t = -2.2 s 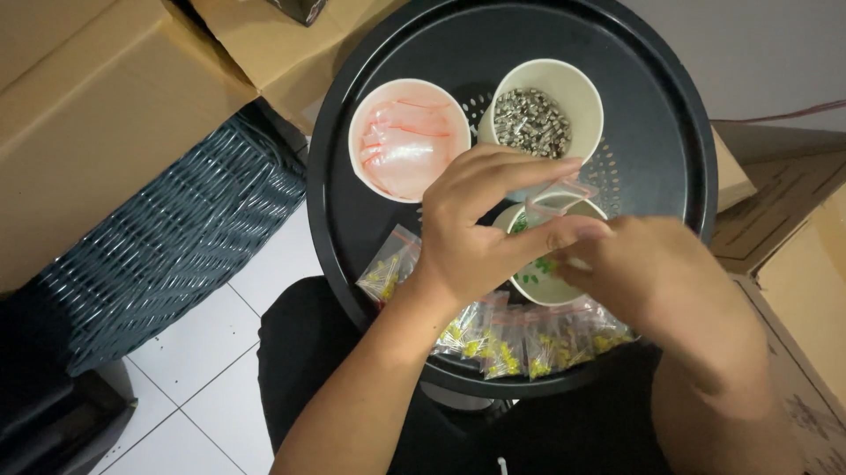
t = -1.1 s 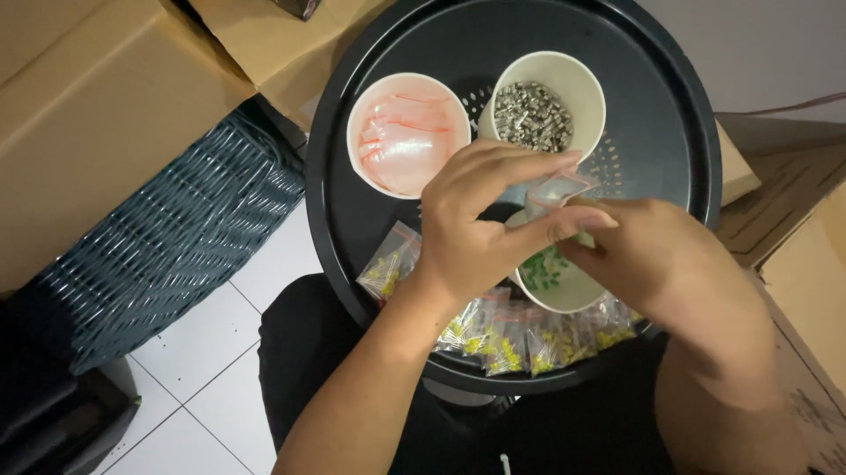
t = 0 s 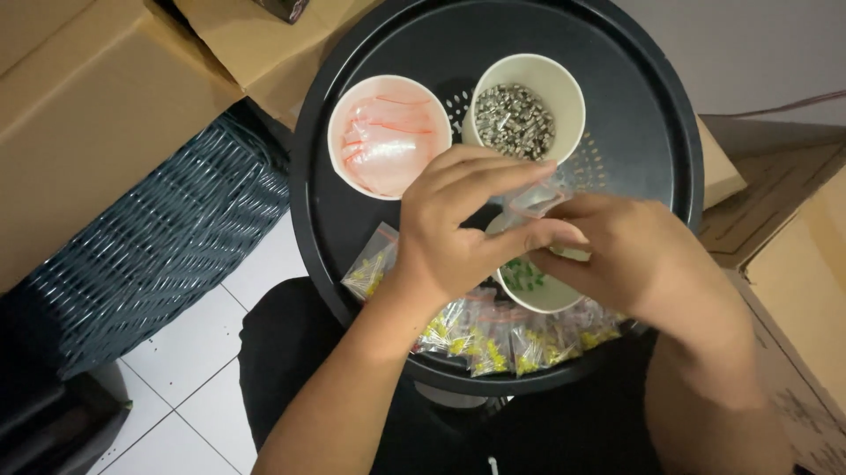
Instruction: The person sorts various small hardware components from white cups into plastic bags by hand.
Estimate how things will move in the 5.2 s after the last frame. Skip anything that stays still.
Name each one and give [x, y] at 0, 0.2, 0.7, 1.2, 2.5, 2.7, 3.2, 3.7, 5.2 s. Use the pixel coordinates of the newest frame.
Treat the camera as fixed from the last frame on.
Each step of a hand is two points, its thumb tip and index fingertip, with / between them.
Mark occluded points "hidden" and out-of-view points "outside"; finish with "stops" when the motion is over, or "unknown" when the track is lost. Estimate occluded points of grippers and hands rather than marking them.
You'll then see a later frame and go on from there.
small clear zip bag with red seal: [531, 201] [532, 205] [547, 219] [544, 222] [539, 210] [536, 208] [534, 207] [541, 215] [525, 222]
left hand: [571, 229]/[549, 168] [571, 239]/[548, 171] [580, 246]/[558, 180] [574, 250]/[558, 183] [582, 237]/[549, 174] [580, 236]/[546, 170] [577, 237]/[545, 170] [582, 251]/[555, 176] [538, 229]/[563, 169]
right hand: [535, 251]/[563, 258] [549, 250]/[548, 234] [591, 207]/[604, 190] [565, 231]/[565, 203] [541, 253]/[558, 289] [557, 245]/[571, 270] [540, 251]/[536, 235] [614, 176]/[615, 177] [542, 219]/[536, 212]

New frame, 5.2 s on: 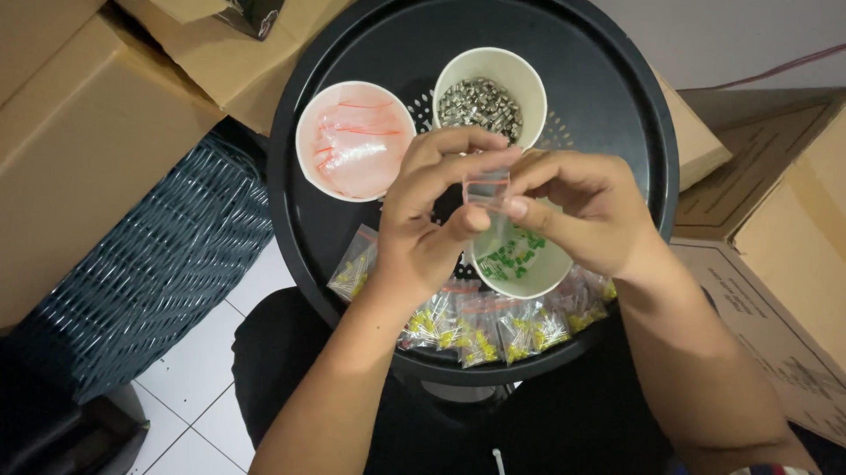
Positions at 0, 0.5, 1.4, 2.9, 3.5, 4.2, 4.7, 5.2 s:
small clear zip bag with red seal: [486, 211] [511, 236] [514, 226] [519, 215] [516, 209] [501, 182] [493, 185] [505, 180]
left hand: [488, 216]/[516, 156] [504, 249]/[529, 191] [518, 237]/[530, 188] [548, 250]/[528, 184] [544, 243]/[522, 178] [524, 214]/[504, 152] [517, 212]/[496, 152] [528, 210]/[511, 147]
right hand: [508, 207]/[502, 201] [525, 217]/[510, 208] [550, 237]/[544, 258] [538, 201]/[537, 186] [537, 205]/[544, 183] [534, 206]/[541, 217] [568, 235]/[565, 261] [561, 226]/[554, 254]

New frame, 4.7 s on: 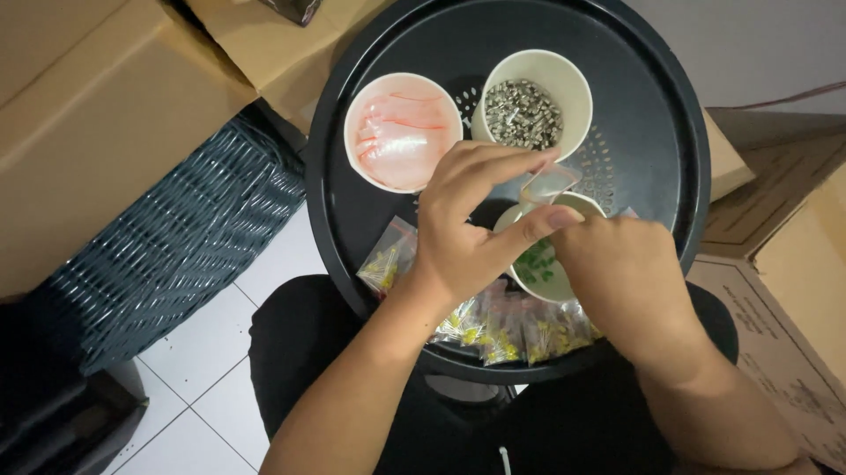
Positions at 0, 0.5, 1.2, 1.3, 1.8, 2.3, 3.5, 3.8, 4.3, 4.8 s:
small clear zip bag with red seal: [549, 186] [560, 182] [580, 178] [585, 177] [594, 174] [551, 178] [594, 181] [588, 177] stops
left hand: [571, 214]/[554, 154] [583, 213]/[570, 150] [607, 209]/[592, 144] [611, 208]/[595, 143] [615, 205]/[605, 144] [532, 148]/[559, 135] [624, 219]/[609, 148] [620, 211]/[596, 143] [618, 207]/[596, 148] [612, 204]/[594, 152]
right hand: [596, 243]/[593, 267] [591, 233]/[583, 260] [568, 262]/[580, 256] [567, 265]/[583, 251] [564, 264]/[568, 262] [603, 177]/[616, 129] [640, 191]/[640, 168] [580, 247]/[578, 256] [566, 254]/[603, 286] [579, 243]/[574, 256]

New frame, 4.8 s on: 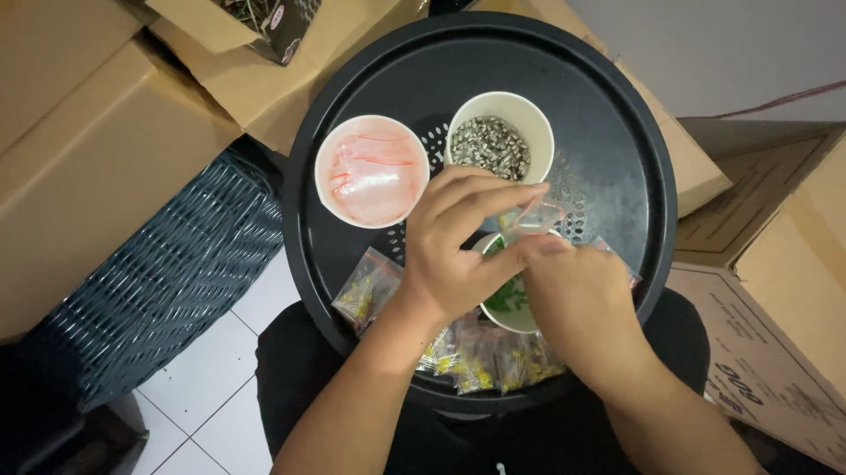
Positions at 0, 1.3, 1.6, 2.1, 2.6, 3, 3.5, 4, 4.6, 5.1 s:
small clear zip bag with red seal: [533, 216] [531, 218] [527, 219] [526, 222] [501, 216] [492, 213] [523, 216] [544, 233] [521, 207] [519, 204]
yellow LED: hidden hidden hidden hidden hidden hidden [612, 210] [572, 220] hidden hidden
left hand: [561, 238]/[542, 189] [549, 234]/[536, 187] [548, 234]/[534, 190] [554, 243]/[536, 192] [488, 205]/[520, 176] [460, 189]/[519, 165] [554, 249]/[533, 186] [563, 257]/[551, 200] [540, 231]/[522, 176] [539, 223]/[525, 174]
right hand: [556, 264]/[552, 277] [530, 274]/[575, 291] [511, 272]/[551, 278] [525, 268]/[545, 276] [506, 272]/[508, 268] [510, 272]/[502, 260] [602, 208]/[610, 194] [569, 231]/[581, 215] [534, 261]/[541, 263] [559, 248]/[548, 277]

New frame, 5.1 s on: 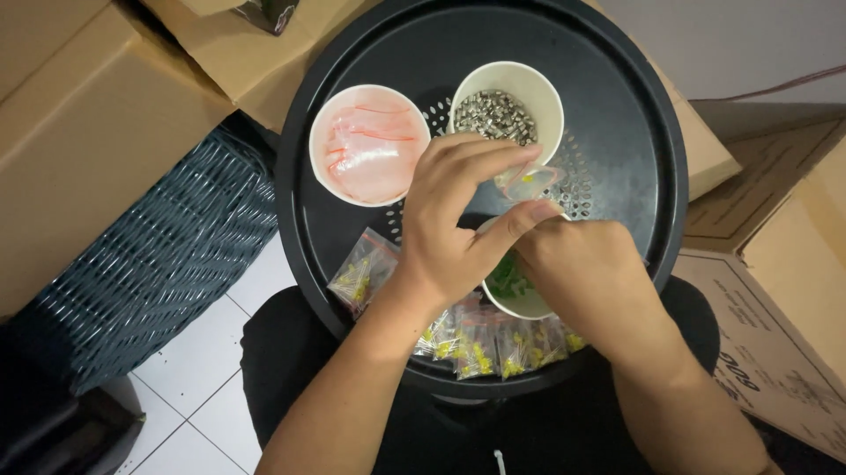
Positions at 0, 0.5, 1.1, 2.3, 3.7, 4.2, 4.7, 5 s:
small clear zip bag with red seal: [529, 182] [528, 181] [529, 186] [541, 204] [535, 193] stops
left hand: [550, 203]/[536, 149] [550, 206]/[538, 153] [551, 210]/[532, 153] [570, 239]/[546, 158] [559, 219]/[543, 162] [562, 225]/[545, 166] stops
right hand: [565, 232]/[553, 262] [547, 252]/[544, 283] [534, 272]/[527, 271] [582, 194]/[571, 187] [562, 251]/[549, 266] [564, 248]/[553, 259] [549, 237]/[537, 266] [530, 255]/[547, 255]

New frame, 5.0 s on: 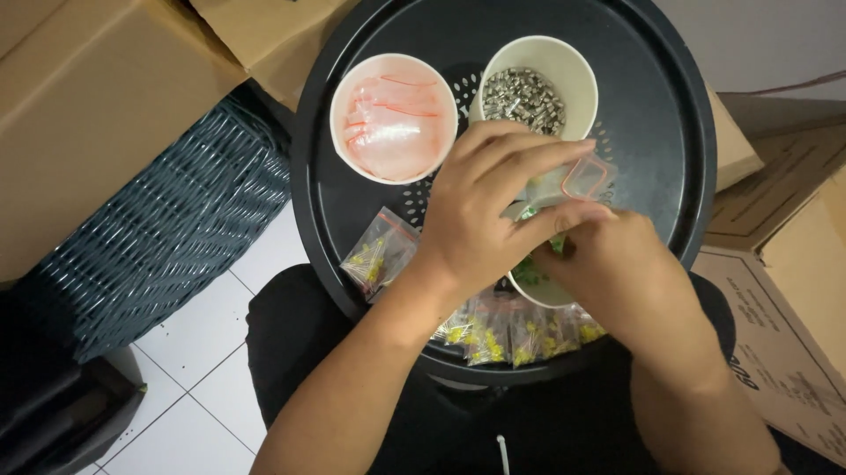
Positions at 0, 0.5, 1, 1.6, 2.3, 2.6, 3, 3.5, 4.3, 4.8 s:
small clear zip bag with red seal: [574, 181] [567, 180] [562, 175] [578, 187] [563, 169] [564, 171] [562, 171] [557, 166] [570, 180] [565, 175]
left hand: [600, 212]/[585, 148] [594, 211]/[583, 152] [592, 214]/[572, 142] [604, 222]/[588, 157] [589, 196]/[571, 136] [589, 196]/[576, 138] [586, 192]/[576, 138] [579, 183]/[566, 130] [601, 211]/[582, 147] [600, 209]/[581, 144]
right hand: [550, 244]/[568, 245] [563, 257]/[559, 247] [607, 257]/[594, 242] [619, 186]/[628, 169] [579, 226]/[574, 238] [606, 231]/[584, 254] [586, 232]/[579, 244] [573, 204]/[568, 215] [610, 179]/[620, 166] [590, 214]/[584, 208]

